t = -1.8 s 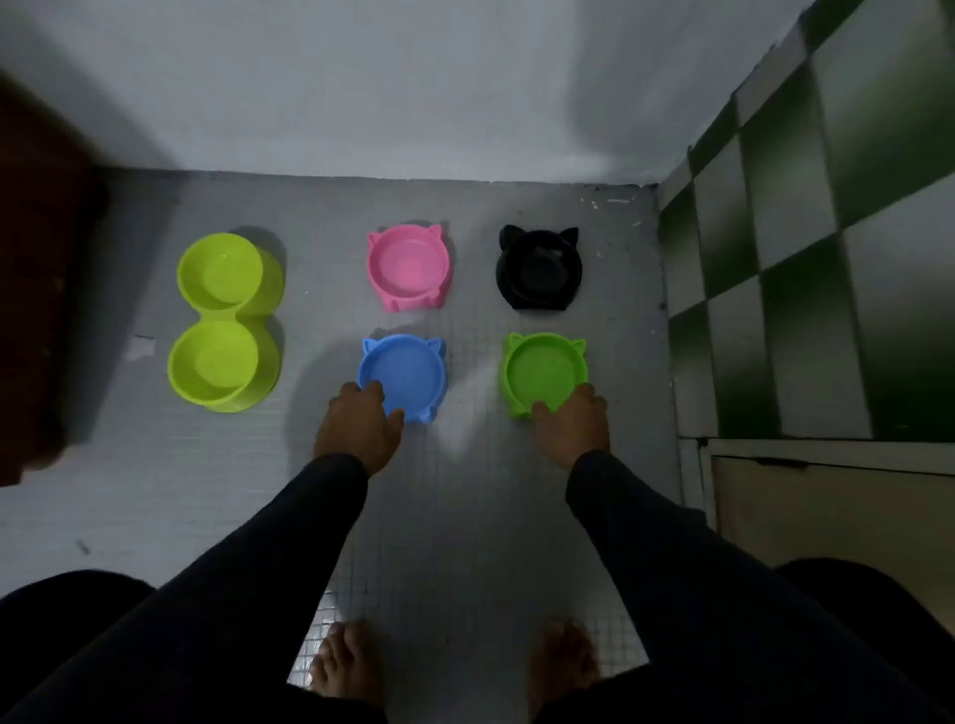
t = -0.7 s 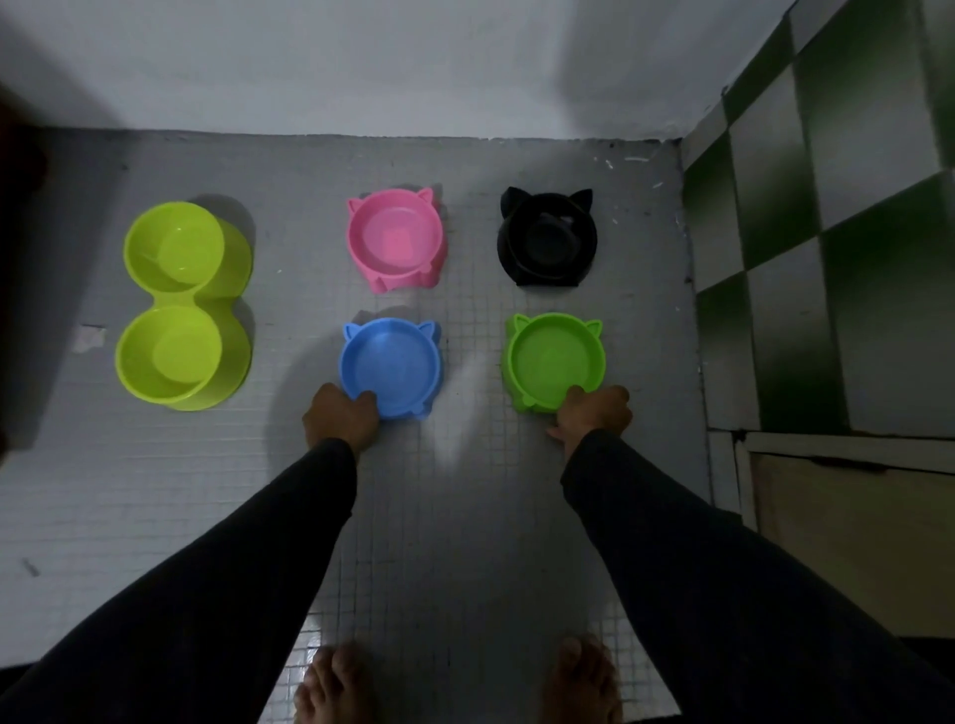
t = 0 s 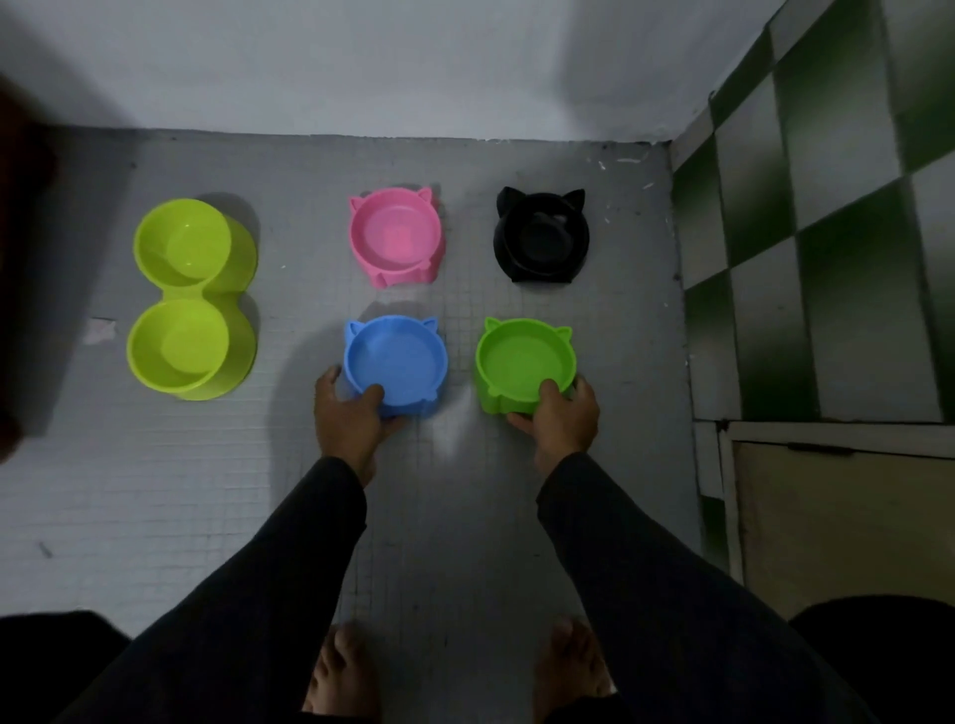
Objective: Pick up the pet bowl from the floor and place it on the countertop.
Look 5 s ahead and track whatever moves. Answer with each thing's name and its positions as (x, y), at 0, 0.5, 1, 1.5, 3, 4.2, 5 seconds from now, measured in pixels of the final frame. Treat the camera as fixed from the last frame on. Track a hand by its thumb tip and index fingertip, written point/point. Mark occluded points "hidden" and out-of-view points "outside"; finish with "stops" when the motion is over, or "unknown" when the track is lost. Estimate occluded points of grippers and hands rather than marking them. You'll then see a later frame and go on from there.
blue cat-ear pet bowl: (395, 364) (379, 354) hidden hidden hidden hidden hidden
left hand: (386, 388)/(351, 366) (363, 387)/(328, 342) unknown
right hand: (542, 387)/(563, 372) (552, 379)/(591, 347) unknown

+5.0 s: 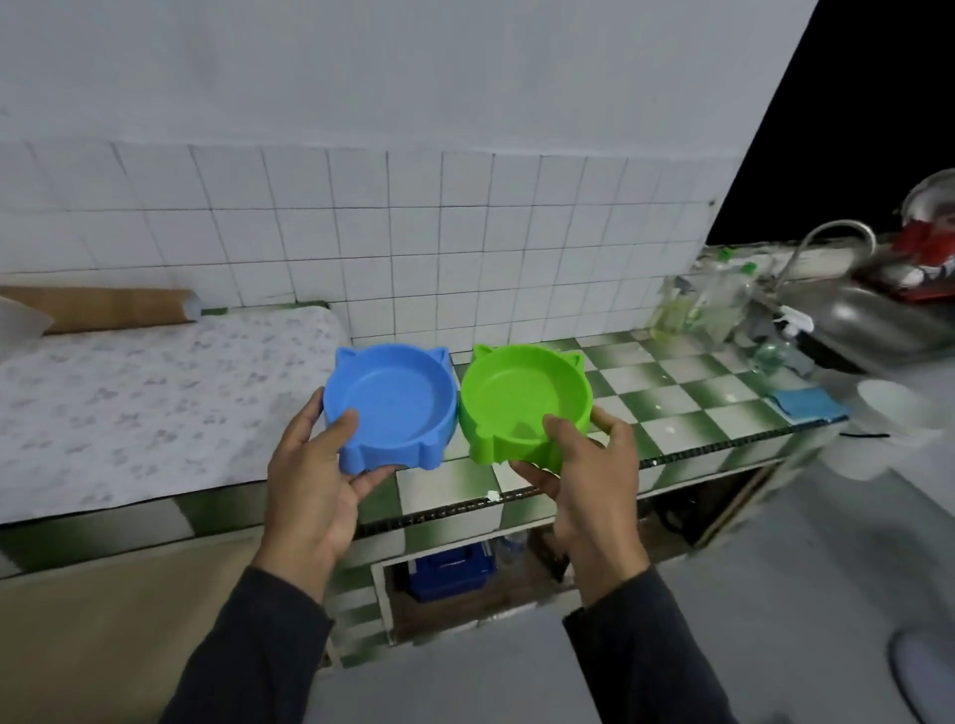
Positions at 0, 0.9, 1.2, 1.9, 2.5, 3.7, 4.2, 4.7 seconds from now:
blue cat-ear pet bowl: (391, 405) (548, 343) (551, 328) (556, 333) (544, 359) (530, 376) (528, 378) (532, 372)
green cat-ear pet bowl: (525, 402) (637, 342) (628, 326) (613, 320) (589, 350) (575, 368) stops
left hand: (356, 413)/(336, 386) (524, 349)/(510, 334) (528, 334)/(517, 325) (530, 348)/(517, 341) (519, 373)/(505, 372) (508, 393)/(498, 390) (504, 397)/(500, 398) (517, 390)/(499, 392)
right hand: (547, 419)/(577, 406) (648, 367)/(667, 360) (637, 351)/(653, 342) (623, 341)/(629, 329) (599, 365)/(603, 356) (596, 379)/(593, 382) (593, 381)/(591, 385) (589, 382)/(591, 377)

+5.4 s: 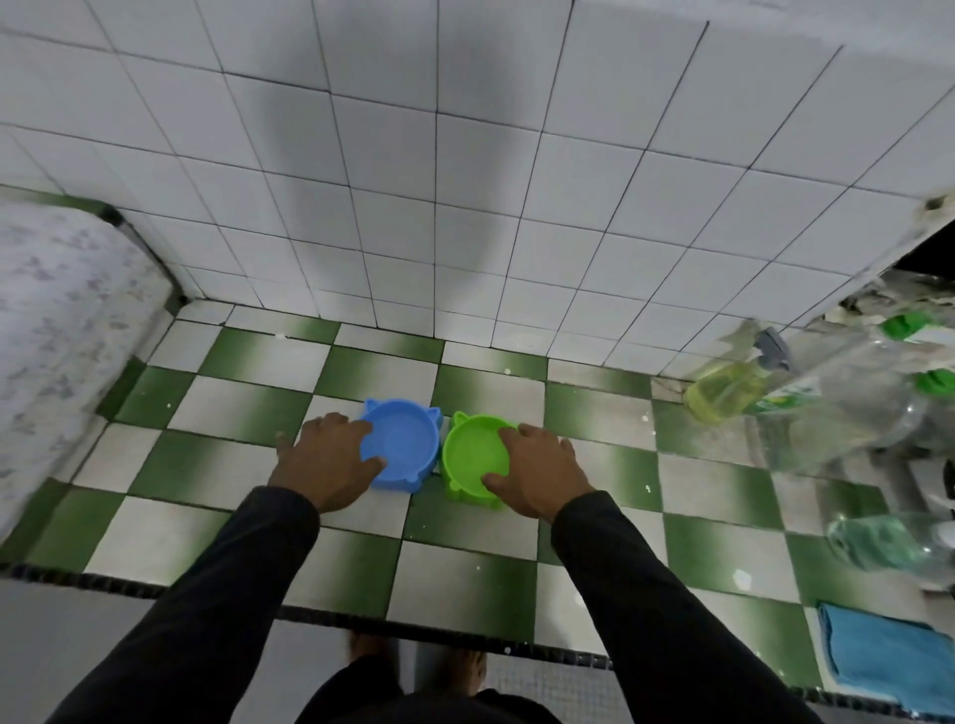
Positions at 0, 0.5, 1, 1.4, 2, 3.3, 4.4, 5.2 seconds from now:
left hand: (384, 455)/(368, 422) (293, 457)/(278, 420) outside outside outside outside outside outside
right hand: (483, 474)/(504, 430) (407, 450)/(422, 408) (86, 477)/(118, 418) outside outside outside outside outside

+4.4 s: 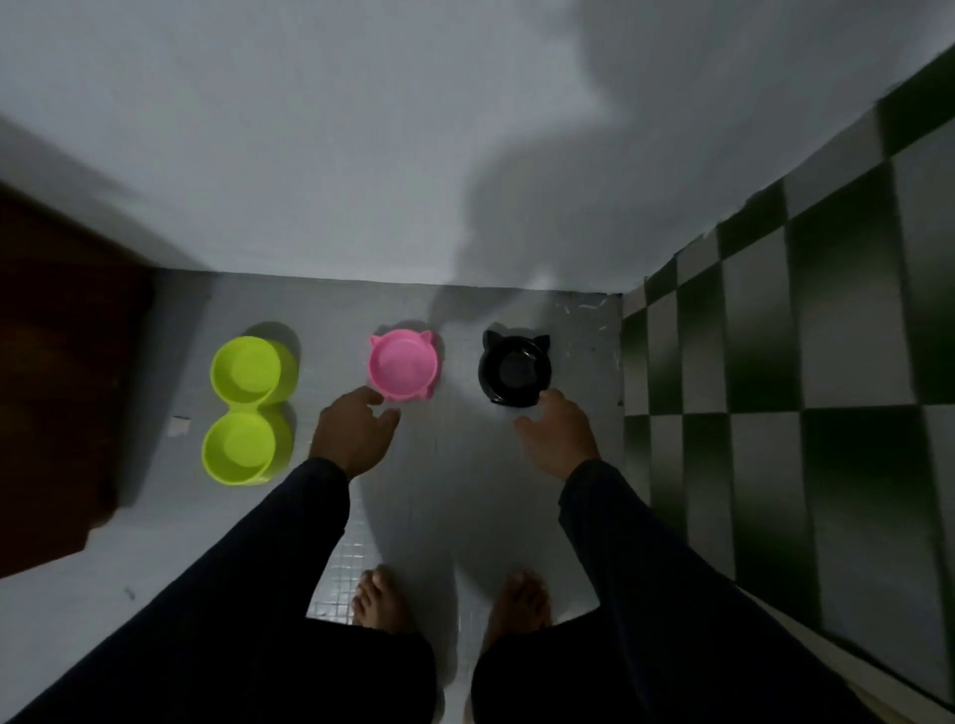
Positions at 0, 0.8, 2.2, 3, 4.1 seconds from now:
pink cat-ear pet bowl: (403, 364) (404, 364) (405, 361) (372, 311) hidden
black cat-ear pet bowl: (515, 369) (518, 369) (499, 372) (526, 318) hidden
left hand: (396, 412)/(378, 404) (391, 381)/(386, 402) (392, 377)/(368, 357) (345, 338)/(313, 293) unknown
right hand: (521, 419)/(540, 397) (518, 391)/(537, 404) (511, 395)/(543, 374) (547, 365)/(605, 307) unknown

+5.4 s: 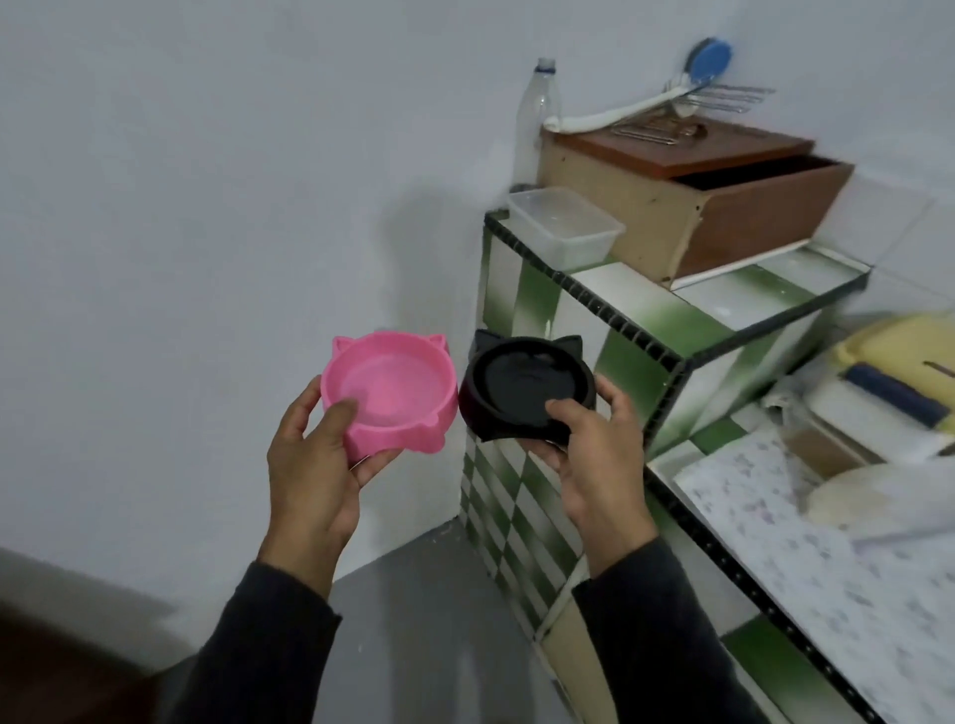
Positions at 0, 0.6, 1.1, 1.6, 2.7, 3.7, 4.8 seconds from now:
pink cat-ear pet bowl: (389, 393) (622, 531) outside hidden hidden hidden hidden
black cat-ear pet bowl: (528, 388) (773, 547) outside hidden hidden hidden hidden
left hand: (360, 401)/(330, 373) (581, 536)/(551, 476) outside unknown
right hand: (546, 403)/(579, 371) (883, 679)/outside unknown

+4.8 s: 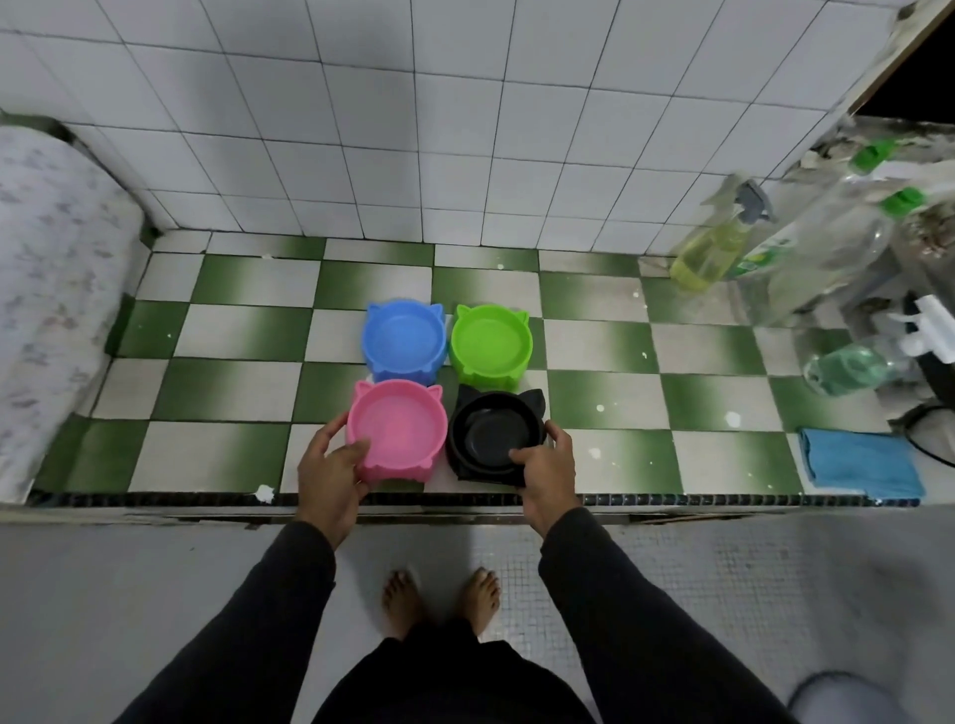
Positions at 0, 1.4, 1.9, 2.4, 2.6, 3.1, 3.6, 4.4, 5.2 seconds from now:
left hand: (370, 445)/(354, 414) (360, 465)/(366, 429) (366, 451)/(350, 432) (384, 415)/(369, 405) (392, 399)/(377, 386) (350, 369)/(326, 332) (34, 430)/outside outside outside
right hand: (505, 460)/(538, 421) (530, 441)/(538, 434) (520, 446)/(537, 433) (525, 418)/(536, 398) (519, 407)/(526, 390) (458, 364)/(452, 339) (176, 374)/(182, 321) outside outside

